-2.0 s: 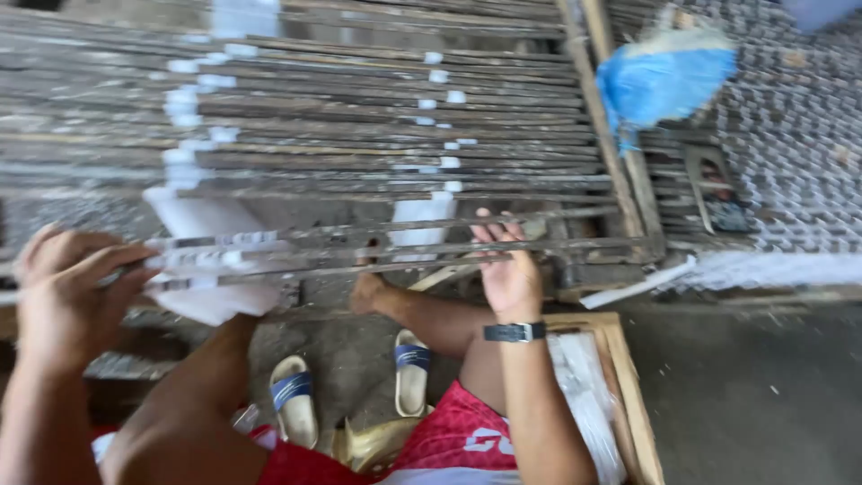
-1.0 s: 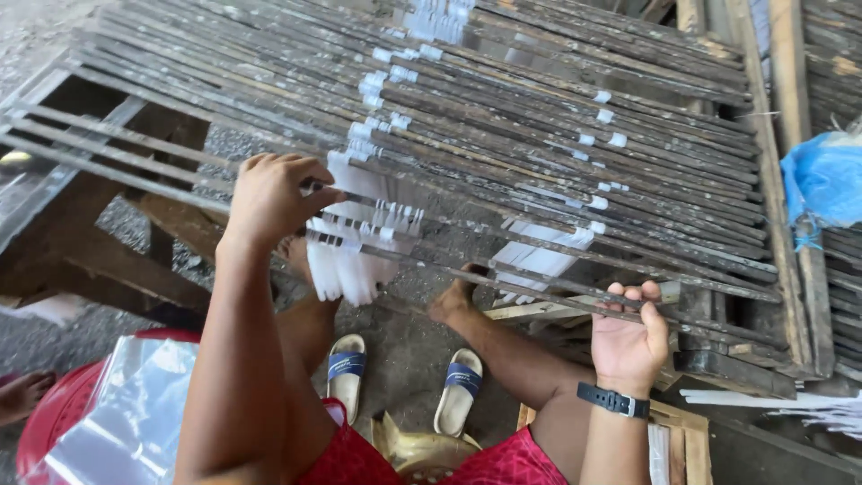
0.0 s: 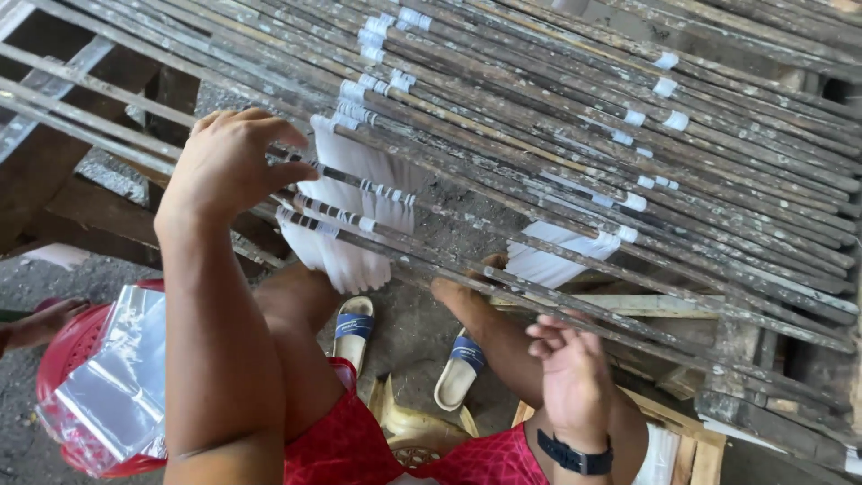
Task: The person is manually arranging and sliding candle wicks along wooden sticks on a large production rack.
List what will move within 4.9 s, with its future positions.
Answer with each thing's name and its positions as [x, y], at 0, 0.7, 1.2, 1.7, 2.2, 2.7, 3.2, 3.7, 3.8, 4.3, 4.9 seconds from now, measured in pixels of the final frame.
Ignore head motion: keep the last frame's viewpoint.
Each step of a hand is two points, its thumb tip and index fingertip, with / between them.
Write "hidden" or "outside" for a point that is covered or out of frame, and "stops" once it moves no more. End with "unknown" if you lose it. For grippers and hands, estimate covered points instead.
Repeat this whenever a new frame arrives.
wooden stick with hanging candles: [391, 194] [395, 191] [368, 153] [392, 149] [434, 156] [435, 155] [435, 157] [442, 163] [441, 162] [435, 162] [441, 168]
bunch of white candles: hidden hidden hidden [433, 201] [443, 203] [449, 200] [449, 203] [453, 206] [453, 205] [458, 205] [451, 212]
left hand: [314, 178]/[305, 146] [345, 186]/[346, 167] [317, 148]/[306, 135] [337, 141]/[339, 124] [363, 148]/[357, 124] [364, 146]/[359, 126] [365, 150]/[362, 127] [370, 151]/[365, 131] [370, 150]/[364, 129] [367, 150]/[365, 130] [377, 155]/[374, 134]
right hand: [573, 339]/[563, 319] [402, 327]/[395, 323] [442, 239]/[438, 216] [426, 191]/[438, 181] [431, 202]/[450, 190] [443, 203]/[438, 190] [445, 196]/[462, 184] [462, 195]/[468, 177] [462, 193]/[470, 174] [441, 204]/[454, 193] [460, 190]/[466, 175]

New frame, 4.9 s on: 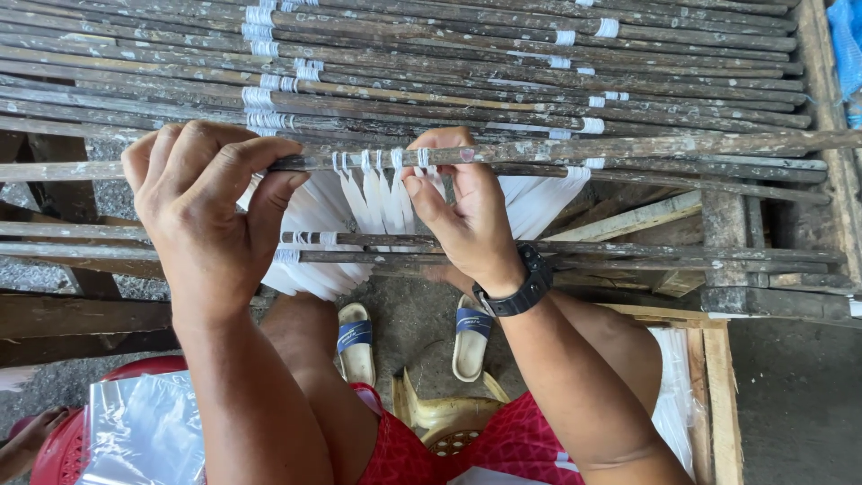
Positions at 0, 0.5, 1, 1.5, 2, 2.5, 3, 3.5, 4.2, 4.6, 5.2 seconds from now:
wooden stick with hanging candles: [384, 159] [383, 154] [365, 161] [335, 160] [339, 154] [339, 151] [335, 145] [341, 145] [334, 149] [341, 144] [345, 143]
bunch of white candles: [411, 202] [403, 197] [410, 201] [401, 201] [408, 197] [399, 203] [397, 194] [401, 193] [404, 194] [413, 197] [481, 191]
left hand: [305, 168]/[294, 144] [304, 167]/[288, 142] [309, 172]/[298, 148] [293, 174]/[290, 151] [291, 165]/[291, 147] [288, 161]/[281, 145] [268, 162]/[255, 142] [269, 167]/[255, 147] [257, 170]/[261, 163] [283, 165]/[266, 161] [275, 174]/[270, 158]
right hand: [412, 176]/[413, 156] [403, 192]/[411, 151] [414, 180]/[408, 161] [408, 184]/[416, 151] [408, 188]/[413, 159] [400, 185]/[403, 176] [415, 182]/[405, 158] [423, 180]/[427, 151] [432, 137]/[448, 138] [464, 141]/[468, 141] [533, 103]/[530, 104]

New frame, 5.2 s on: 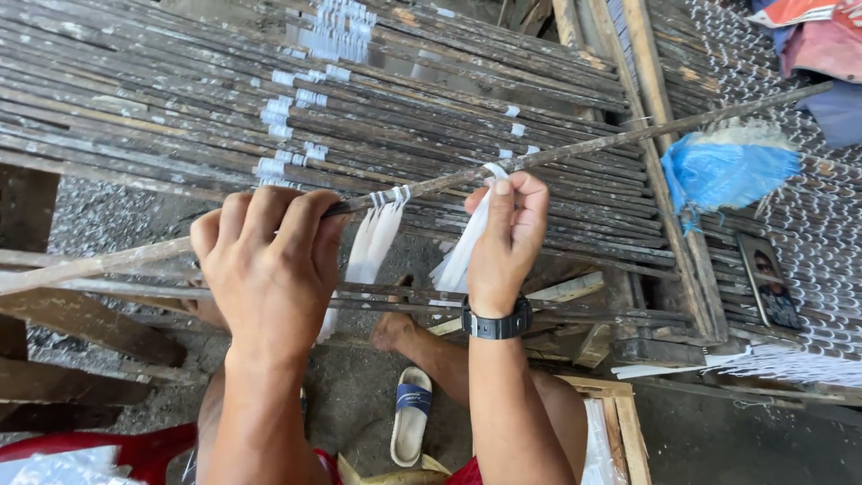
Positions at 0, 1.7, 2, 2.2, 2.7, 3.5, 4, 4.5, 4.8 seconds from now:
wooden stick with hanging candles: [377, 199] hidden [294, 241] [311, 246] [379, 245] stops
wooden stick with hanging candles: [350, 287] [350, 287] [350, 287] [350, 287] [332, 277] [370, 273] [366, 271] [366, 268] [378, 267]
bunch of white candles: [467, 242] outside outside [784, 477] [661, 409] [686, 370] [711, 376] [693, 362] [694, 349]
right hand: [506, 186]/[502, 188] outside outside outside [733, 369]/[740, 374] [762, 319]/[778, 321] [793, 329]/[793, 329] [832, 344]/[793, 309] [781, 312]/[731, 291]

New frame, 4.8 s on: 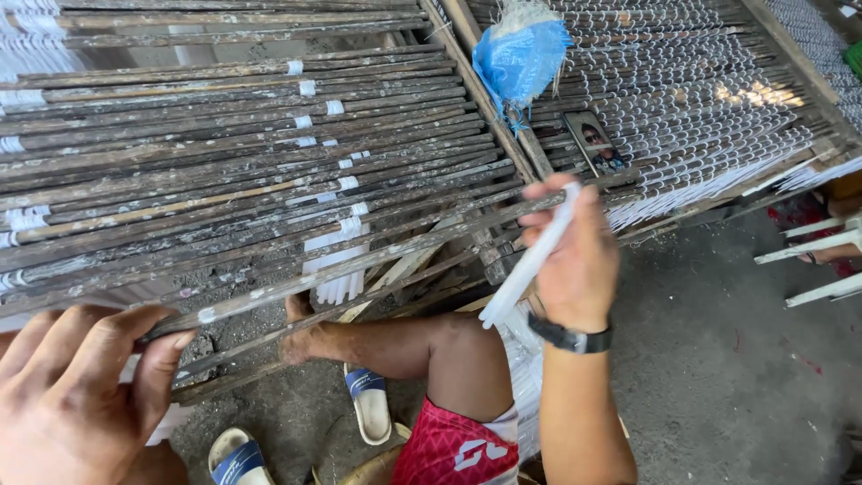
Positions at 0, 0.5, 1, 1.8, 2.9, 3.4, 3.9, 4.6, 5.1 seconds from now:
wooden stick with hanging candles: [175, 295] [175, 295] [175, 295] [175, 295] [108, 281] [90, 263] [106, 256] [110, 255] [116, 253]
wooden stick with hanging candles: [168, 326] [148, 300] [163, 288] [116, 339] [104, 356] stops
bunch of white candles: [531, 260] [458, 251] [448, 226] [371, 279] stops
bunch of white candles: hidden hidden hidden hidden [82, 357] [71, 323] [114, 318] [142, 308] [161, 297]
left hand: [188, 327]/[164, 312] [167, 322]/[135, 279] [182, 304]/[147, 271] [250, 303]/[237, 291] outside outside outside outside outside
right hand: [590, 191]/[549, 186] [459, 247]/[442, 250] [438, 228]/[423, 233] [435, 254]/[436, 247] [245, 330]/[247, 323] [65, 335]/[53, 272] [85, 316]/[62, 296] [135, 295]/[118, 271] [149, 285]/[157, 253]

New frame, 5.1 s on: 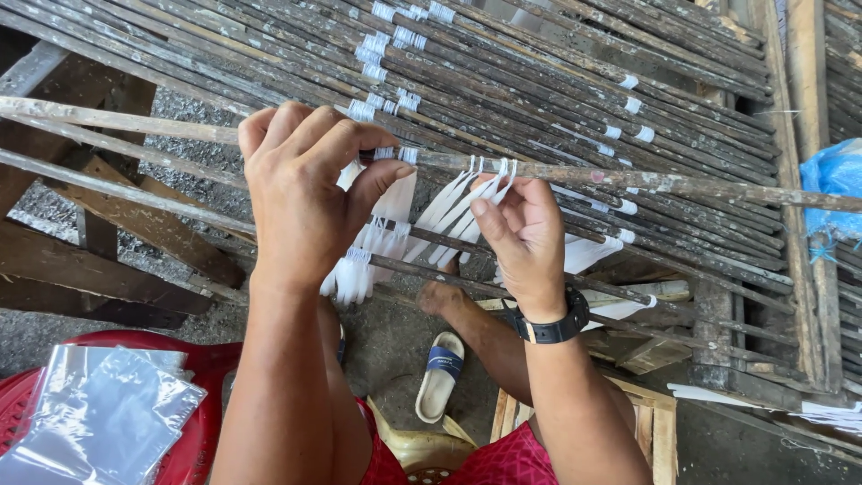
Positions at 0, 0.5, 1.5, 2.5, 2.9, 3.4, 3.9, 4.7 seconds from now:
wooden stick with hanging candles: [424, 158] [428, 159] [437, 164] [443, 170] [450, 176] [442, 173] [448, 174] [449, 177]
bunch of white candles: [465, 216] [474, 218] [483, 220] [506, 230] [490, 222] [495, 233] [491, 228] [484, 231]
left hand: [417, 168]/[386, 147] [419, 170]/[389, 148] [428, 173]/[395, 153] [429, 182]/[400, 157] [436, 185]/[408, 161] [425, 185]/[392, 158] stops
right hand: [481, 204]/[491, 182] [508, 193]/[516, 175] [516, 191]/[520, 170] [520, 198]/[522, 179] [479, 212]/[488, 183] [511, 222]/[504, 204] [525, 222]/[535, 203] [508, 222]/[528, 206]

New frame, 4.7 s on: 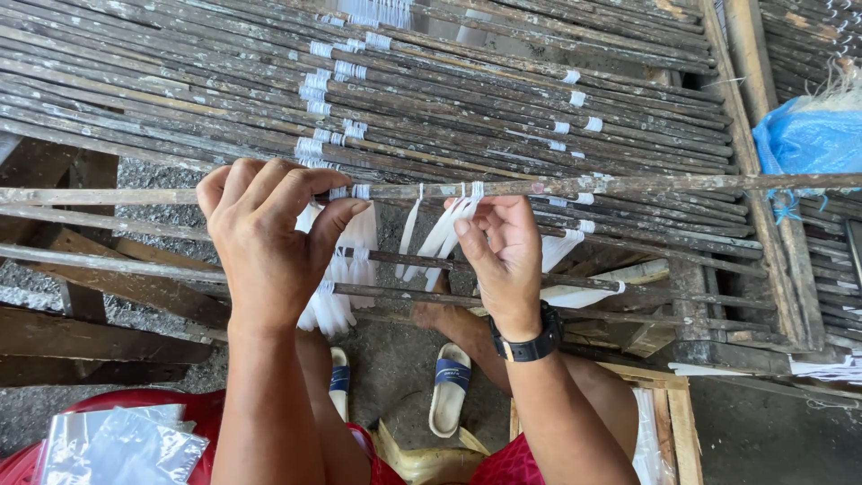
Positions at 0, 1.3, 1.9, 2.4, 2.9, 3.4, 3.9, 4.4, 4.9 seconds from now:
wooden stick with hanging candles: [391, 191] [424, 186] [453, 149] [369, 164] [336, 218] [386, 222] stops
wooden stick with hanging candles: [370, 291] [370, 291] [370, 291] [370, 291] [370, 291] [380, 285] [438, 272] [417, 282] [425, 280]
bunch of white candles: [444, 236] [480, 231] [648, 207] [803, 351] outside [694, 410] [716, 402] [738, 392] [760, 391]
left hand: [371, 201]/[341, 183] [408, 197]/[381, 185] [424, 172]/[379, 141] [317, 177]/[289, 154] [280, 209]/[272, 197] [427, 295]/[415, 278] [457, 283]/[438, 269] [433, 300]/[421, 280] [447, 289]/[432, 277]
right hand: [461, 224]/[479, 206] [521, 191]/[531, 192] [766, 117]/[780, 117] unknown

